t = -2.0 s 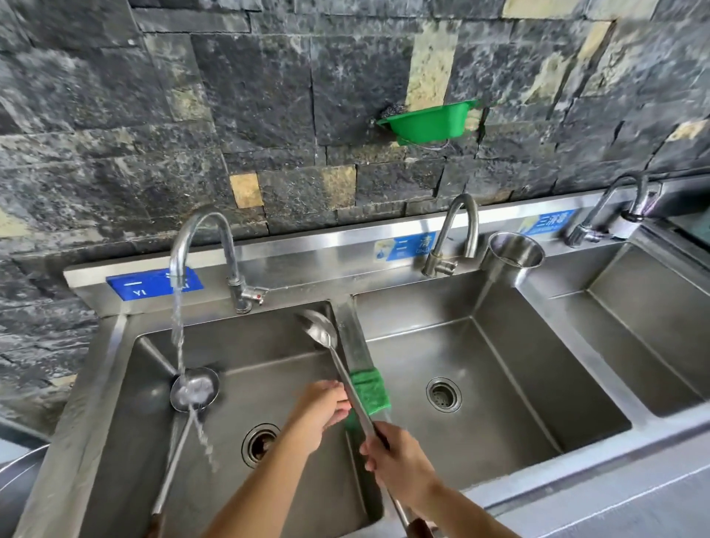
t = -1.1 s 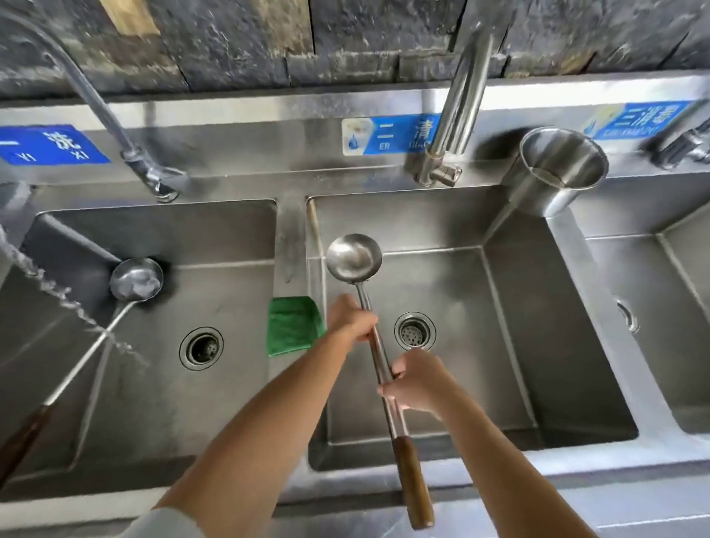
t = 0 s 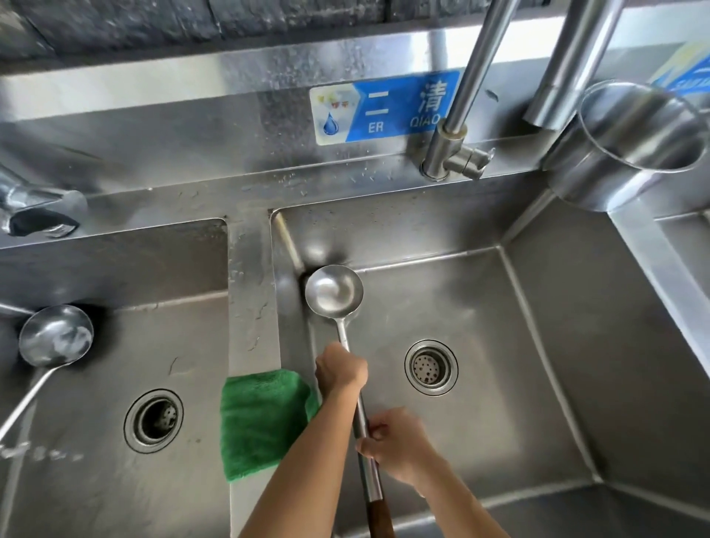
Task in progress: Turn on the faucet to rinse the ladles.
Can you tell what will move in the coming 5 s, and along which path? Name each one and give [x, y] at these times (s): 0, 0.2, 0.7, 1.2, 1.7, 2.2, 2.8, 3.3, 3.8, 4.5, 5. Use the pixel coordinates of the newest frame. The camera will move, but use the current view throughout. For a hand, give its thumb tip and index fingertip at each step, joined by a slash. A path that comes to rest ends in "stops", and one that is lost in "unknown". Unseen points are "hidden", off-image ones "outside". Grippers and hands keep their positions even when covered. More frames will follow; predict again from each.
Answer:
steel ladle with light brown wooden handle: [359, 416] [364, 424] [363, 468] stops
steel ladle with dark brown wooden handle: [9, 424] [9, 424] [9, 424] outside [48, 473] outside outside outside outside outside outside
left hand: [347, 363]/[343, 358] [366, 376]/[354, 362] [284, 424]/[297, 407] outside outside outside outside outside outside outside outside
right hand: [360, 446]/[368, 452] [357, 447]/[362, 421] [305, 466]/[292, 451] outside outside outside outside outside outside outside outside

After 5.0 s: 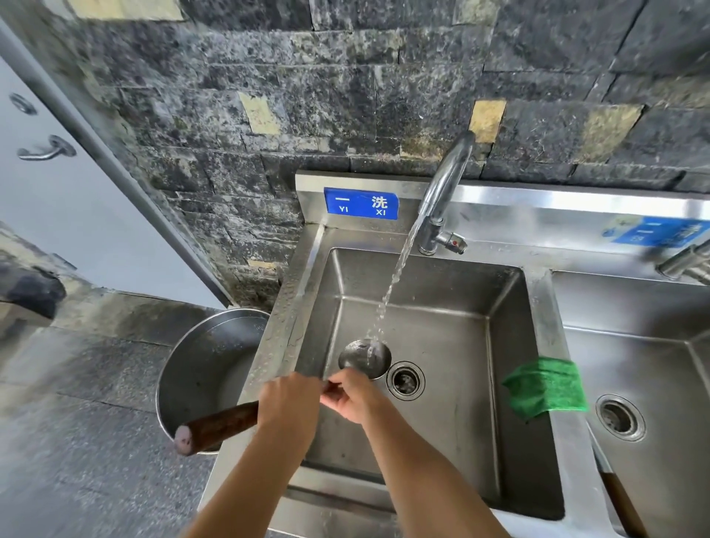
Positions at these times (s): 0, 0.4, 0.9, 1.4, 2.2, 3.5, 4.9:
steel ladle with dark brown wooden handle: [300, 396] [299, 388] [287, 392] [303, 410] [342, 349] [353, 315] [398, 303]
left hand: [304, 392]/[306, 387] [305, 378]/[310, 373] [292, 391]/[301, 379] [312, 409]/[309, 408] [351, 348]/[343, 351] [345, 320]/[338, 324] [354, 310]/[350, 310]
right hand: [328, 387]/[326, 378] [328, 375]/[325, 369] [329, 370]/[326, 368] [330, 373]/[335, 377] [471, 351]/[469, 362] [443, 305]/[441, 302] [489, 303]/[487, 295]

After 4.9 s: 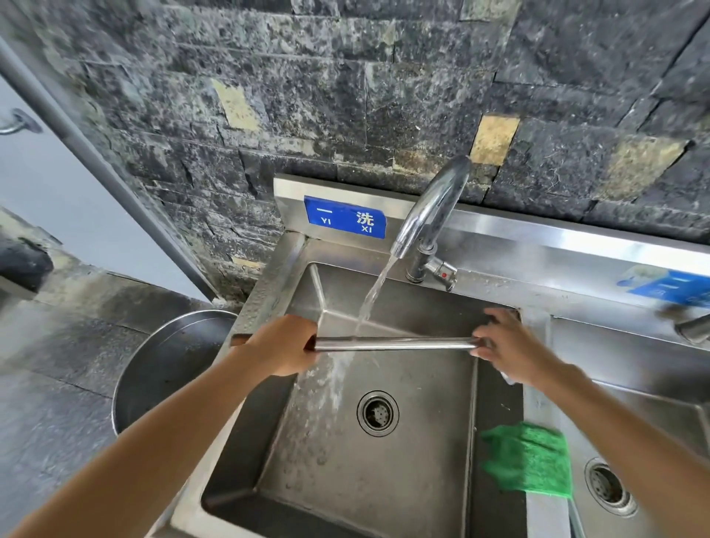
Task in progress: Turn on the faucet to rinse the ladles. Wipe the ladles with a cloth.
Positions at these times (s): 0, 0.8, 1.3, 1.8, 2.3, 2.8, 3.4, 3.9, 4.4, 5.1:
steel ladle with dark brown wooden handle: [366, 344] [218, 391] [239, 432] [264, 443] [266, 437] [284, 425] [354, 438] [367, 440] [368, 474] [380, 483]
green cloth: [529, 459] [529, 459] [529, 459] [529, 459] [529, 459] [529, 459] [546, 467] [551, 462] [589, 340] [486, 305]
left hand: [312, 350]/[308, 349] [291, 375]/[282, 379] [275, 408]/[268, 421] [284, 422]/[281, 442] [288, 413]/[292, 425] [312, 406]/[310, 403] [380, 418]/[373, 435] [385, 420]/[377, 442] [394, 434]/[391, 456] [415, 418]/[414, 444]
right hand: [472, 355]/[472, 343] [354, 367]/[359, 338] [434, 298]/[450, 290] [433, 282]/[435, 284] [413, 283]/[418, 282] [452, 320]/[461, 300] [532, 445]/[534, 454] [555, 445]/[549, 462] [542, 338]/[535, 330] [456, 337]/[467, 287]

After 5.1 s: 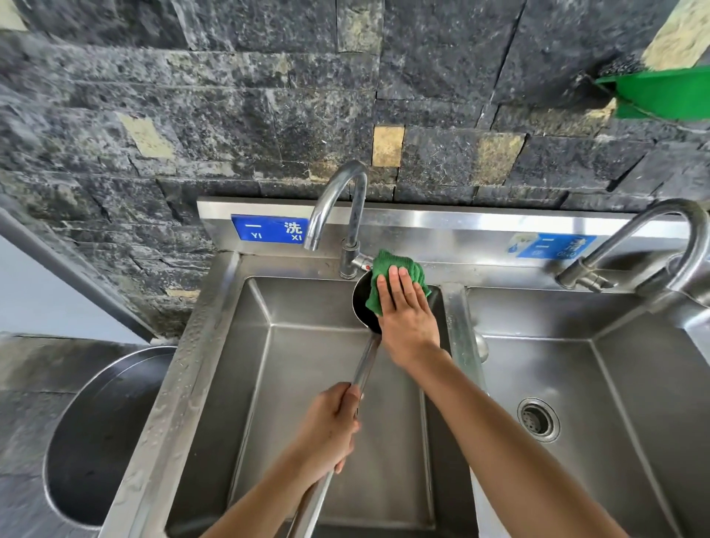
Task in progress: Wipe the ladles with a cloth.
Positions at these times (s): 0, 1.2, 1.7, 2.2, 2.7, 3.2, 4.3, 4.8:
steel ladle with dark brown wooden handle: [333, 449] [343, 431] [349, 428] [352, 417] [366, 408] [373, 411] [342, 392] [377, 391]
green cloth: [396, 280] [476, 236] [484, 232] [508, 222] [523, 222] [517, 232] [500, 195] [469, 215]
left hand: [355, 387]/[359, 410] [377, 357]/[377, 354] [387, 370]/[380, 395] [381, 365]/[388, 357] [423, 344]/[409, 355] [419, 338]/[413, 358] [406, 325]/[388, 347] [423, 291]/[413, 312]
right hand: [386, 316]/[386, 270] [396, 233]/[426, 205] [424, 268]/[444, 224] [568, 207]/[528, 184] [463, 248]/[457, 213] [501, 182]/[478, 181] [411, 178]/[423, 168] [490, 194]/[457, 197]

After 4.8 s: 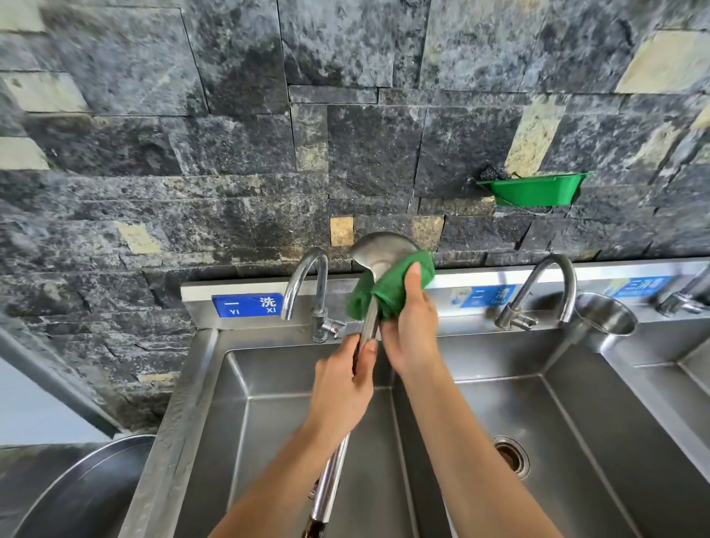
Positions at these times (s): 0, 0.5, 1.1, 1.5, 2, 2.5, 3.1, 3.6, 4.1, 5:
steel ladle with dark brown wooden handle: [344, 422] [359, 419] [388, 329] [387, 314] [379, 336] [318, 332] [322, 344] [384, 340] [526, 362] [603, 458]
green cloth: [390, 286] [377, 289] [370, 313] [378, 301] [352, 322] [376, 447] outside [418, 455] [698, 437] [622, 492]
left hand: [370, 340]/[365, 357] [388, 331]/[385, 345] [384, 339]/[389, 358] [388, 330]/[392, 341] [349, 232]/[361, 238] [255, 222]/[272, 240] [271, 232]/[288, 251] [313, 226]/[333, 243] [453, 257]/[464, 269] [543, 405]/[554, 403]
right hand: [407, 270]/[388, 272] [379, 274]/[372, 275] [371, 298]/[367, 297] [375, 288]/[372, 291] [348, 304]/[339, 298] [367, 443]/[369, 417] outside [425, 456]/[431, 413] [702, 439]/[685, 423] [625, 484]/[608, 486]

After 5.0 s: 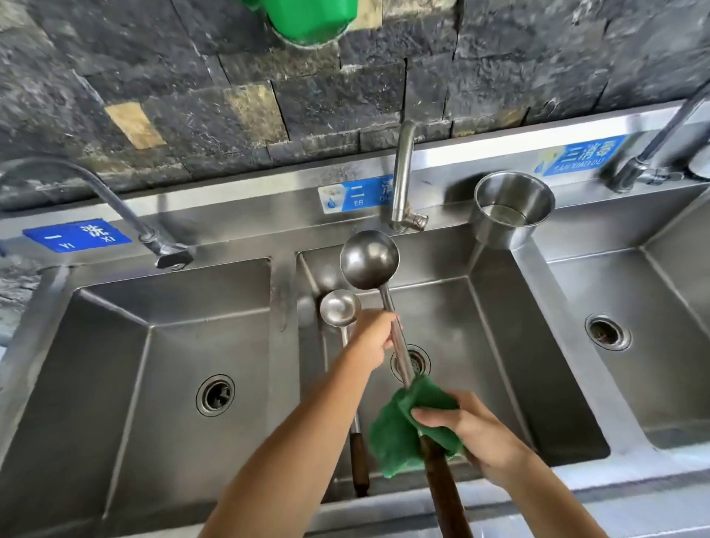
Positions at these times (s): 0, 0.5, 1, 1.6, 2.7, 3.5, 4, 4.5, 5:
steel ladle with light brown wooden handle: [353, 399] [353, 399] [353, 399] [353, 399] [297, 392] [11, 384] [35, 393] [52, 382] [24, 384]
steel ladle with dark brown wooden handle: [410, 386] [418, 377] [412, 371] [406, 357] outside stops
green cloth: [413, 425] [422, 403] [417, 399] [424, 395] [423, 340] [127, 216] [120, 247] [130, 233] [121, 241]
left hand: [391, 322]/[398, 320] [409, 350]/[408, 349] [404, 352]/[404, 353] [380, 332]/[374, 330] [312, 323]/[319, 326] [83, 327]/[70, 353] [89, 335]/[89, 357] [109, 315]/[98, 343] [82, 315]/[83, 330]
right hand: [412, 418]/[407, 417] [413, 398]/[412, 398] [407, 394]/[409, 395] [416, 391]/[416, 392] [417, 328]/[412, 328] [103, 223]/[131, 203] [83, 274]/[111, 248] [107, 246]/[141, 235] [99, 225]/[137, 238]

